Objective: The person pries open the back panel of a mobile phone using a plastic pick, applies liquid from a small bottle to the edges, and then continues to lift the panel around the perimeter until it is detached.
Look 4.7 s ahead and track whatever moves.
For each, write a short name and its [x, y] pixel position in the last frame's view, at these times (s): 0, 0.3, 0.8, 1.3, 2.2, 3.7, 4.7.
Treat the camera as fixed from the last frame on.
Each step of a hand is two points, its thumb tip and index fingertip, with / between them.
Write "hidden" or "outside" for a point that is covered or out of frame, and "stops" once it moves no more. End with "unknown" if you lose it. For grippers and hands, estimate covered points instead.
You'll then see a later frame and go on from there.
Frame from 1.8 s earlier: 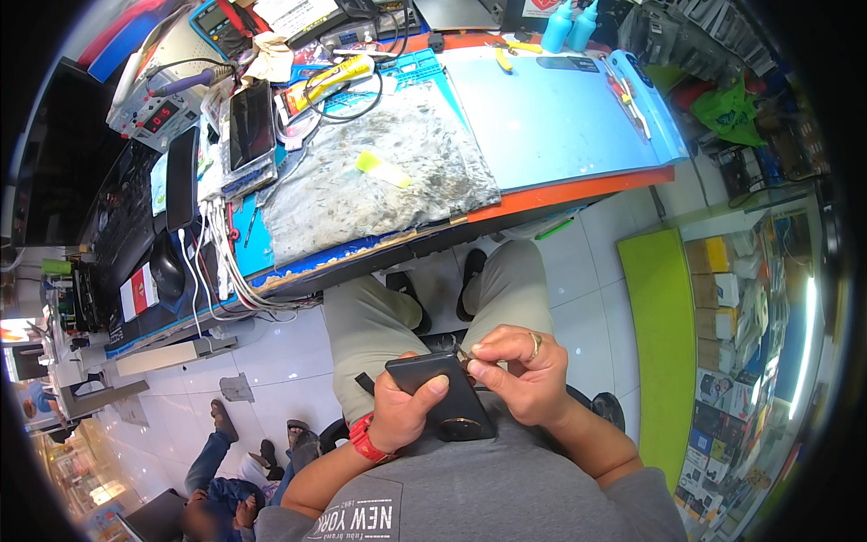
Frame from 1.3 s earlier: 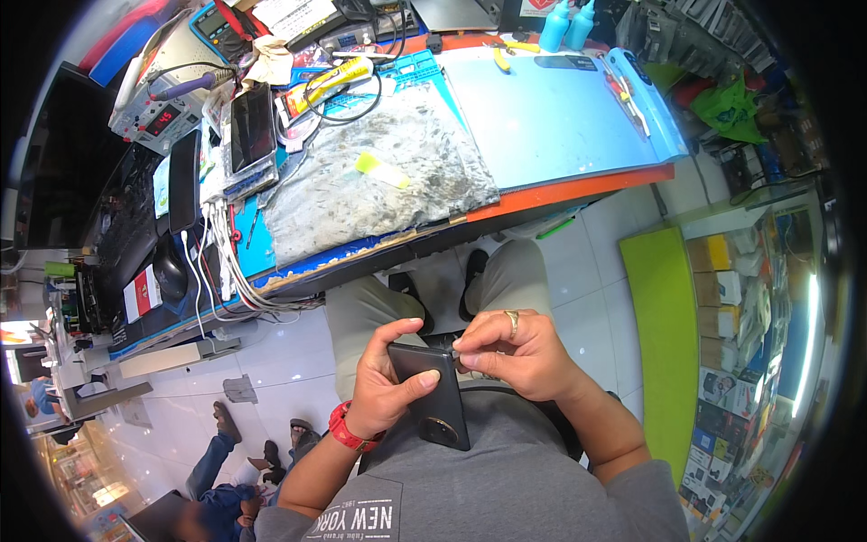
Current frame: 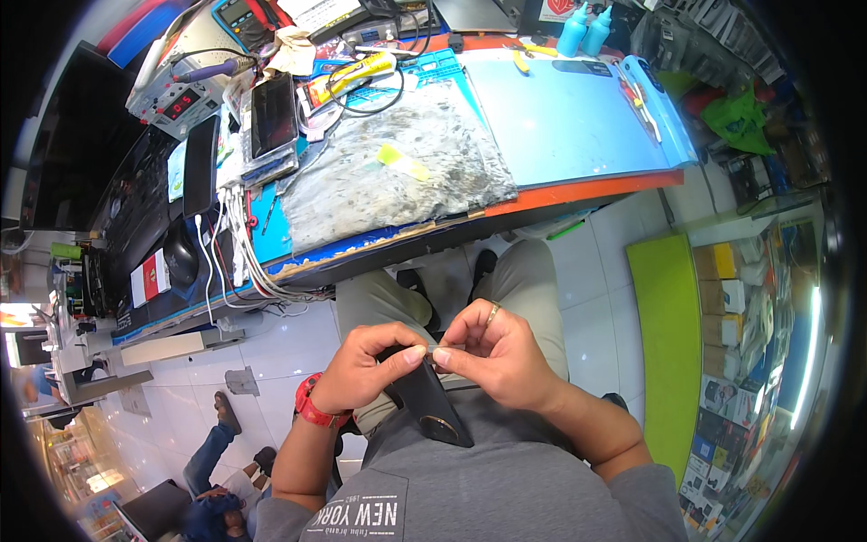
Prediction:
green plastic pry pick: [402, 163] [402, 163] [402, 163] [402, 163] [402, 163] [402, 163] [384, 155]
small blue squeeze bottle: [573, 33] [573, 33] [573, 33] [590, 23] [462, 330] [589, 40] [559, 32]
right hand: [440, 357]/[450, 342] [431, 351]/[442, 340] [547, 116]/[562, 107] [572, 25]/[595, 19] [500, 335]/[480, 320] [575, 42]/[597, 31] [392, 158]/[401, 149]

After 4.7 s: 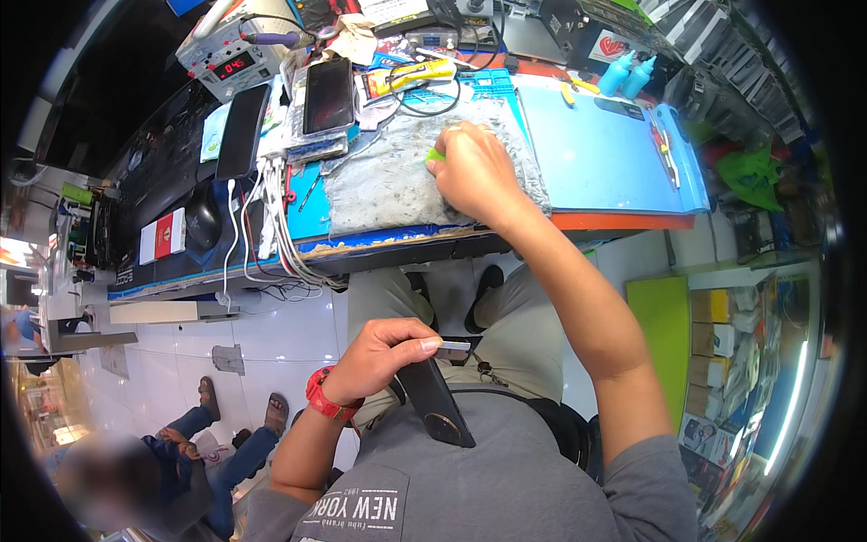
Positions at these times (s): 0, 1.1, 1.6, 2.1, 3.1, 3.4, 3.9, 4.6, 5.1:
dark smartphone with round camera: [433, 400] [443, 398] [441, 398] [442, 398] [445, 398] [448, 399] [453, 402] [456, 401] [441, 390]
green plastic pry pick: [436, 157] [470, 368] [466, 367] [467, 365] [467, 369] [470, 370] [480, 373] [486, 373] [466, 351]
thin metal razor blade: [455, 346] [462, 343] [461, 342] [460, 342] [460, 333] [463, 332] [469, 336] [481, 333] [427, 217]
left hand: [432, 344]/[440, 350] [441, 346]/[449, 351] [439, 346]/[447, 351] [440, 346]/[446, 353] [439, 342]/[444, 339] [443, 337]/[446, 336] [450, 340]/[451, 339] [458, 335]/[462, 336] [444, 345]/[445, 321]
right hand: [436, 162]/[446, 154] [456, 363]/[466, 358] [452, 362]/[463, 359] [451, 361]/[461, 356] [453, 364]/[463, 357] [456, 364]/[467, 355] [461, 369]/[471, 360] [503, 330]/[510, 310] [429, 216]/[437, 214]

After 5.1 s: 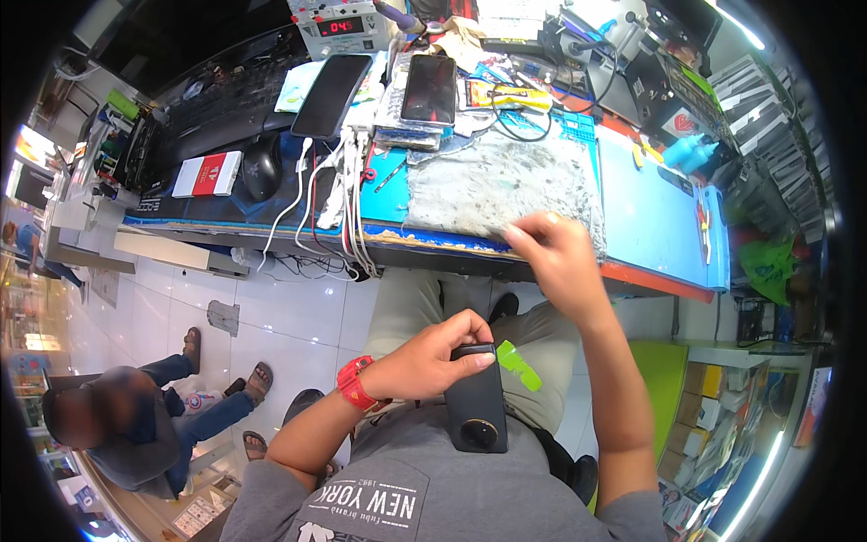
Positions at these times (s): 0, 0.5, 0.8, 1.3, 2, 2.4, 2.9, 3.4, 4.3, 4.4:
dark smartphone with round camera: [475, 398] [470, 391] [473, 386] [489, 406] [482, 411] [487, 414] [497, 418] [496, 410] [498, 417] [498, 417]
green plastic pry pick: [519, 366] [522, 362] [522, 356] [529, 383] [527, 383] [532, 386] stops
thin metal razor blade: [504, 233] [422, 144] [418, 157] stops
left hand: [492, 357]/[494, 335] [477, 350]/[478, 335] [484, 355]/[484, 338] [501, 378]/[501, 362] [495, 385]/[494, 371] [505, 391]/[505, 378] [518, 399]/[518, 385] [514, 385]/[511, 370] [519, 395]/[517, 380] [518, 394]/[516, 379]
right hand: [510, 233]/[515, 233] [436, 167]/[446, 157] [520, 360]/[518, 356] [524, 388]/[518, 392] [525, 390]/[525, 392] [533, 395]/[539, 396] [544, 401]/[552, 400] [543, 393]/[545, 393] stops

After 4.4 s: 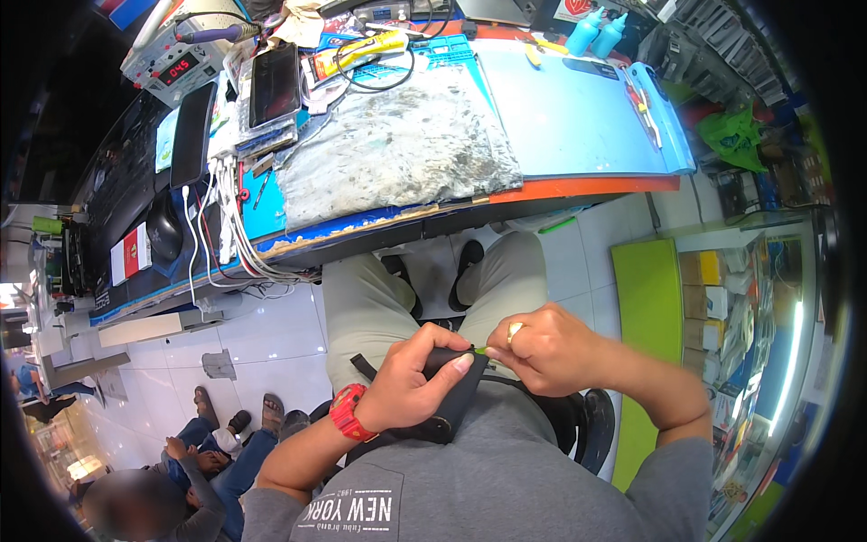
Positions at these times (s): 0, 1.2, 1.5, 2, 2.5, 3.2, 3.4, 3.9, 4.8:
dark smartphone with round camera: [454, 394] [463, 390] [464, 386] [473, 379] [471, 390] [467, 390] [472, 393] [468, 392] [481, 389]
green plastic pry pick: [482, 352] [495, 352] [511, 350] [539, 346] [523, 366] [523, 357] [522, 364] [506, 356] [473, 342]
left hand: [468, 363]/[462, 347] [481, 372]/[474, 340] [488, 365]/[479, 338] [499, 376]/[488, 357] [500, 390]/[480, 376] [494, 389]/[475, 375] [498, 392]/[481, 376] [494, 392]/[478, 376] [497, 390]/[502, 364]
right hand: [495, 354]/[507, 355] [517, 359]/[522, 359] [506, 353]/[504, 335] [524, 364]/[527, 361] [510, 378]/[526, 374] [502, 369]/[514, 367] [502, 375]/[522, 370] [489, 370]/[516, 364] [493, 354]/[498, 349]

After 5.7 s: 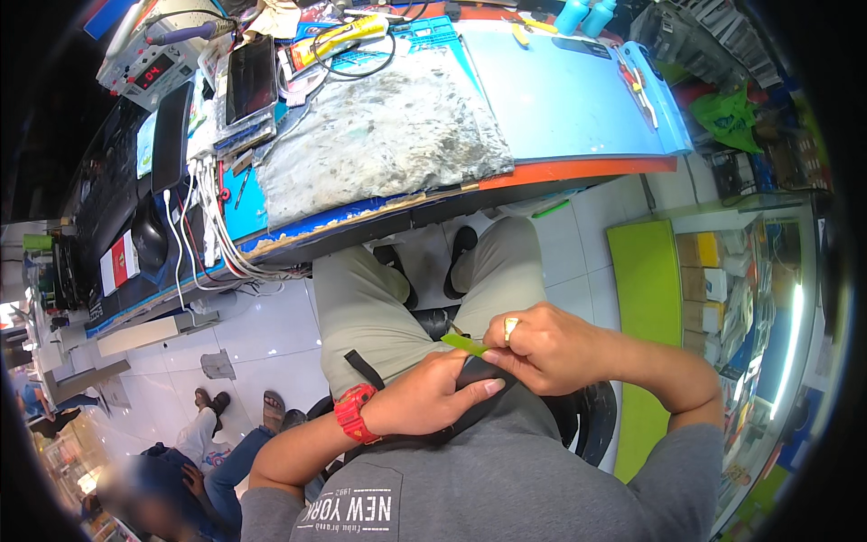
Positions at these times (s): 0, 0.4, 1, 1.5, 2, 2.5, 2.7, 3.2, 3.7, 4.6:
green plastic pry pick: [465, 344] [461, 338] [533, 353] [528, 360] [500, 344] [509, 354] [509, 350] [500, 360] [491, 366] [523, 353]
left hand: [489, 391]/[483, 378] [491, 380]/[483, 359] [501, 392]/[488, 371] [503, 394]/[486, 380] [501, 380]/[494, 361] [501, 393]/[496, 370] [498, 396]/[493, 375] [500, 397]/[497, 374] [502, 398]/[501, 373] [440, 392]/[453, 383]
right hand: [491, 358]/[500, 353] [484, 352]/[491, 348] [512, 365]/[519, 363] [505, 370]/[514, 365] [483, 356]/[500, 349] [504, 368]/[512, 362] [499, 363]/[508, 360] [497, 368]/[504, 362] [507, 371]/[510, 365] [520, 367]/[537, 367]

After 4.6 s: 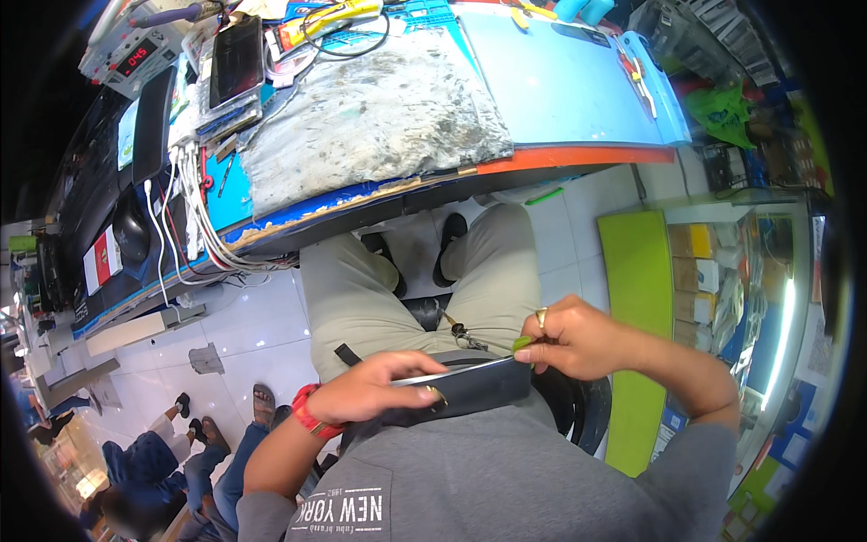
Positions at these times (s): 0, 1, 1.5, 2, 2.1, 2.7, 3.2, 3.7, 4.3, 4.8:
dark smartphone with round camera: [461, 389] [422, 393] [425, 391] [426, 393] [428, 395] [413, 365] [408, 357] [412, 356] [410, 354] [400, 335]
green plastic pry pick: [522, 344] [465, 392] [462, 367] [457, 349] [459, 354] [474, 377] [465, 366] [468, 365] [466, 363] [470, 351]
left hand: [437, 386]/[449, 376] [443, 343]/[420, 356] [448, 339]/[414, 359] [444, 339]/[412, 359] [445, 342]/[414, 361] [384, 304]/[407, 303] [387, 316]/[420, 307] [413, 325]/[417, 306] [414, 323]/[416, 302] [380, 300]/[401, 283]
right hand: [520, 359]/[536, 358] [447, 403]/[459, 415] [445, 380]/[454, 393] [442, 365]/[454, 379] [445, 368]/[457, 384] [457, 391]/[460, 403] [449, 378]/[451, 376] [456, 374]/[457, 373] [452, 374]/[454, 371] [456, 356]/[458, 356]

